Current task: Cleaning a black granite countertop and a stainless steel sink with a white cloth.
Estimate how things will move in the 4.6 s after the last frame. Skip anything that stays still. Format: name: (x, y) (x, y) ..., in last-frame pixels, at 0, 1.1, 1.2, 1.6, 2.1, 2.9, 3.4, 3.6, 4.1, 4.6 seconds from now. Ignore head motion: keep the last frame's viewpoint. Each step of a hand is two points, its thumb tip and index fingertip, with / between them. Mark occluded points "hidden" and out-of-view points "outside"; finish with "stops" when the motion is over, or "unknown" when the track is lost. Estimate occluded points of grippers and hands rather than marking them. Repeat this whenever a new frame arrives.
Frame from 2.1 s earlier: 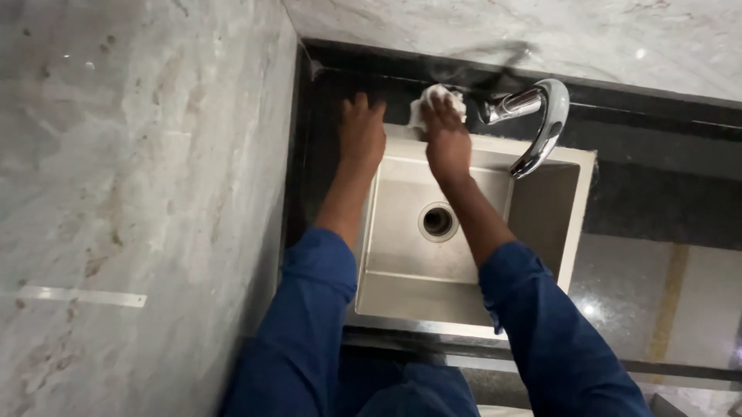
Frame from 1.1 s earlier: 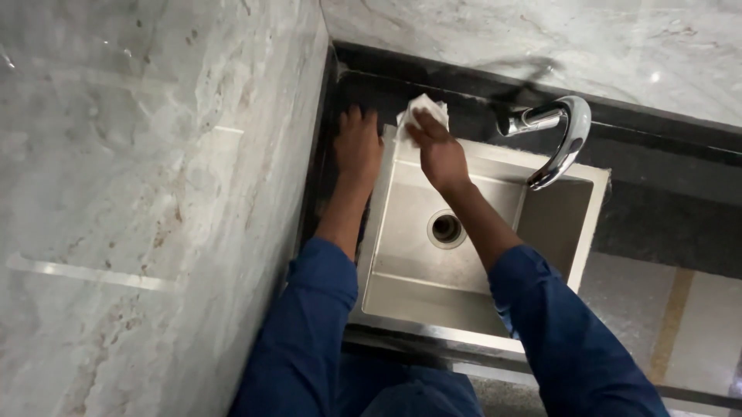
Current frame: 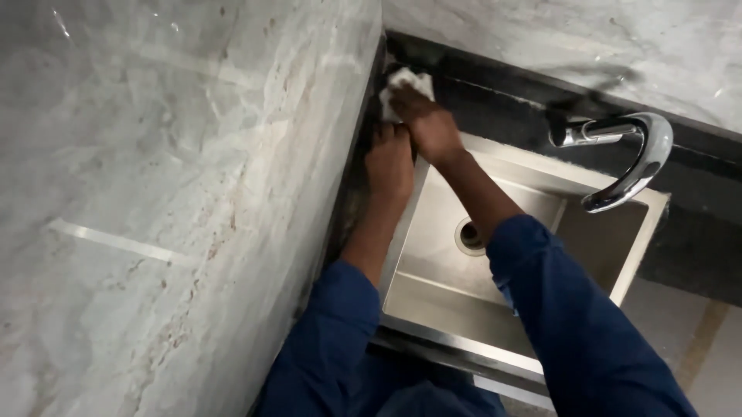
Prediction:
white cloth: (406, 93) (620, 184) (624, 176) (662, 188) (621, 362) outside outside outside outside outside
left hand: (402, 142)/(402, 135) (387, 278)/(388, 255) (382, 292)/(384, 268) (401, 330)/(397, 309) (474, 391)/(469, 372) outside outside outside outside outside
right hand: (408, 115)/(395, 93) (625, 194)/(622, 187) (630, 177)/(633, 167) (662, 186)/(672, 167) (631, 365)/(625, 350) outside outside outside outside outside

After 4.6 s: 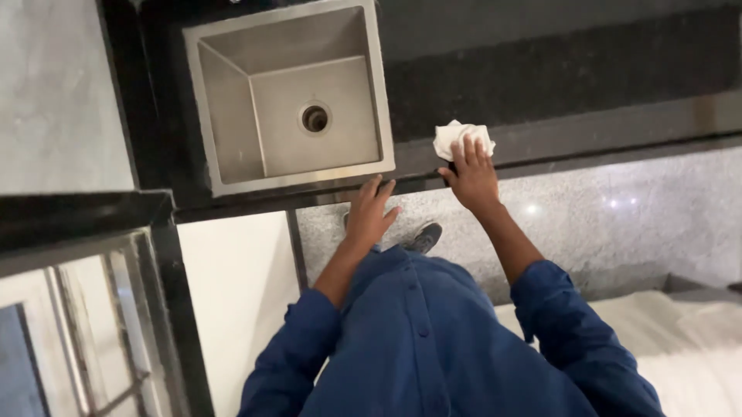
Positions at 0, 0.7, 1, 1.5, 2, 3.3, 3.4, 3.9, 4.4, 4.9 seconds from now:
white cloth: (463, 140) (436, 135) (429, 160) (411, 151) (409, 132) (433, 138) (432, 136) (438, 134) (440, 128) (450, 136)
left hand: (398, 208)/(392, 184) (392, 190)/(387, 159) (388, 189)/(382, 157) (387, 189)/(376, 151) (385, 194)/(374, 160) (382, 173)/(375, 136) (382, 171)/(376, 134) (391, 167)/(385, 130) stops
right hand: (442, 169)/(457, 141) (418, 170)/(422, 145) (423, 192)/(418, 174) (414, 192)/(400, 164) (405, 178)/(396, 148) (420, 175)/(420, 140) (417, 176)/(418, 139) (421, 175)/(424, 137) (422, 171)/(425, 132) (449, 151)/(455, 132)

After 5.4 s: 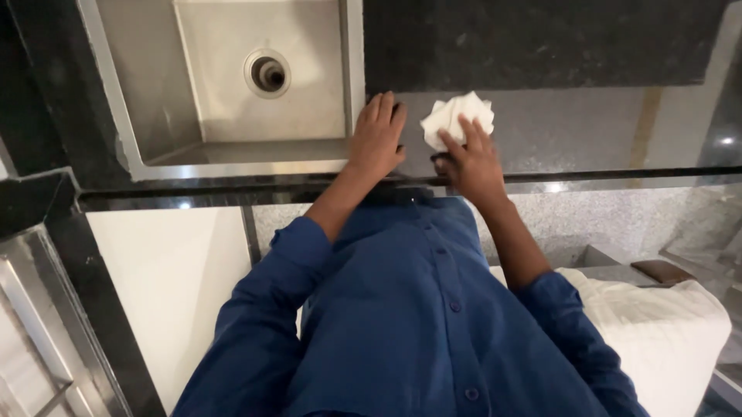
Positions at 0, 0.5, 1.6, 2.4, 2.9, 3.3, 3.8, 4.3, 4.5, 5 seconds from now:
white cloth: (457, 120) (444, 129) (451, 64) outside (444, 107) (438, 150) (441, 177) (467, 170) (449, 151) (447, 146)
left hand: (399, 147)/(400, 104) (394, 134)/(401, 100) (401, 92)/(399, 55) (397, 89)/(394, 62) (393, 163)/(396, 145) (401, 184)/(401, 152) (408, 188)/(411, 154) (406, 193)/(406, 153) (406, 195)/(405, 151) (405, 180)/(407, 140)
right hand: (437, 160)/(441, 129) (445, 150)/(444, 137) (444, 80)/(452, 60) (440, 3)/outside (437, 128)/(430, 100) (424, 170)/(422, 144) (426, 197)/(421, 177) (452, 193)/(451, 173) (442, 177)/(426, 157) (436, 179)/(425, 152)

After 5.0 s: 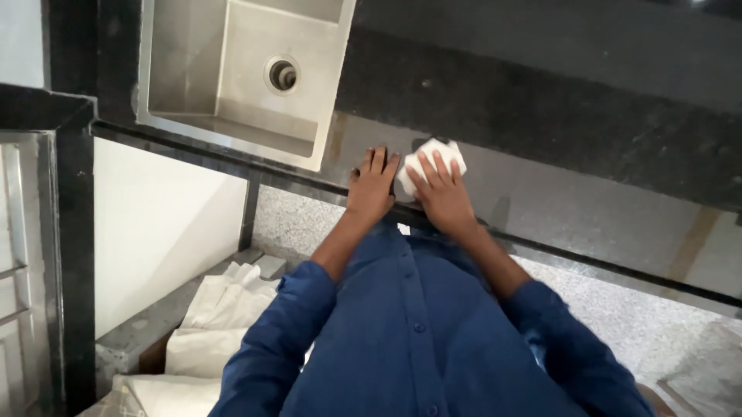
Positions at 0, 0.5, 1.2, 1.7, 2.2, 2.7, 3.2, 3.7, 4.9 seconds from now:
white cloth: (431, 166) (466, 161) (471, 151) (475, 124) (459, 167) (500, 111) (461, 132) (494, 138) (445, 95)
left hand: (387, 190)/(396, 152) (391, 195)/(393, 155) (403, 186)/(402, 141) (405, 185)/(401, 142) (407, 186)/(402, 141) (405, 185)/(400, 135) (410, 164)/(402, 118) (393, 187)/(394, 153) (406, 135)/(408, 89)
right hand: (416, 195)/(409, 167) (444, 186)/(447, 155) (451, 177)/(451, 146) (450, 144)/(456, 114) (438, 190)/(439, 161) (470, 132)/(477, 102) (441, 156)/(445, 125) (465, 156)/(477, 124) (424, 133)/(423, 108)

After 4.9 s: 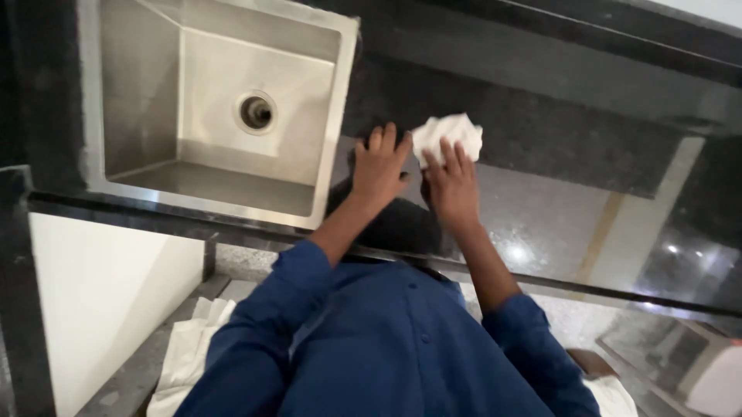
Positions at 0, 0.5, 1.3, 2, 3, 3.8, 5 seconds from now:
white cloth: (446, 139) (460, 150) (482, 81) (487, 149) (469, 197) (496, 195) (482, 212)
left hand: (407, 179)/(409, 135) (399, 160)/(406, 113) (407, 157)/(406, 108) (410, 223)/(412, 186) (419, 233)/(409, 196) (423, 234)/(414, 189) (413, 223)/(412, 190)
right hand: (426, 177)/(425, 153) (461, 174)/(447, 157) (479, 113)/(465, 90) (476, 176)/(475, 156) (451, 225)/(450, 206) (470, 218)/(473, 197) (465, 248)/(465, 221)

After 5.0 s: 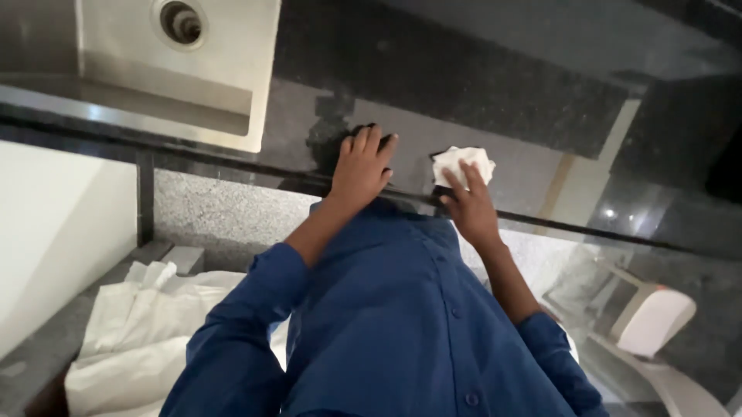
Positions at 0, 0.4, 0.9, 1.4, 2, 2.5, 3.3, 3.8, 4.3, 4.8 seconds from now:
white cloth: (463, 167) (479, 121) (461, 156) (451, 153) (457, 122) (500, 135) (505, 127) (489, 133) (480, 137) (458, 88)
left hand: (391, 172)/(394, 135) (389, 174)/(393, 135) (388, 167)/(389, 124) (410, 157)/(411, 104) (415, 165)/(417, 113) (405, 164)/(418, 113) (404, 171)/(406, 136) (412, 142)/(421, 91) (406, 142)/(409, 93) (392, 121)/(397, 77)
right hand: (442, 203)/(444, 175) (444, 155)/(459, 118) (445, 186)/(442, 166) (435, 190)/(433, 165) (431, 160)/(437, 127) (474, 159)/(482, 134) (474, 144)/(488, 121) (464, 153)/(472, 130) (447, 166)/(464, 139) (427, 124)/(439, 92)

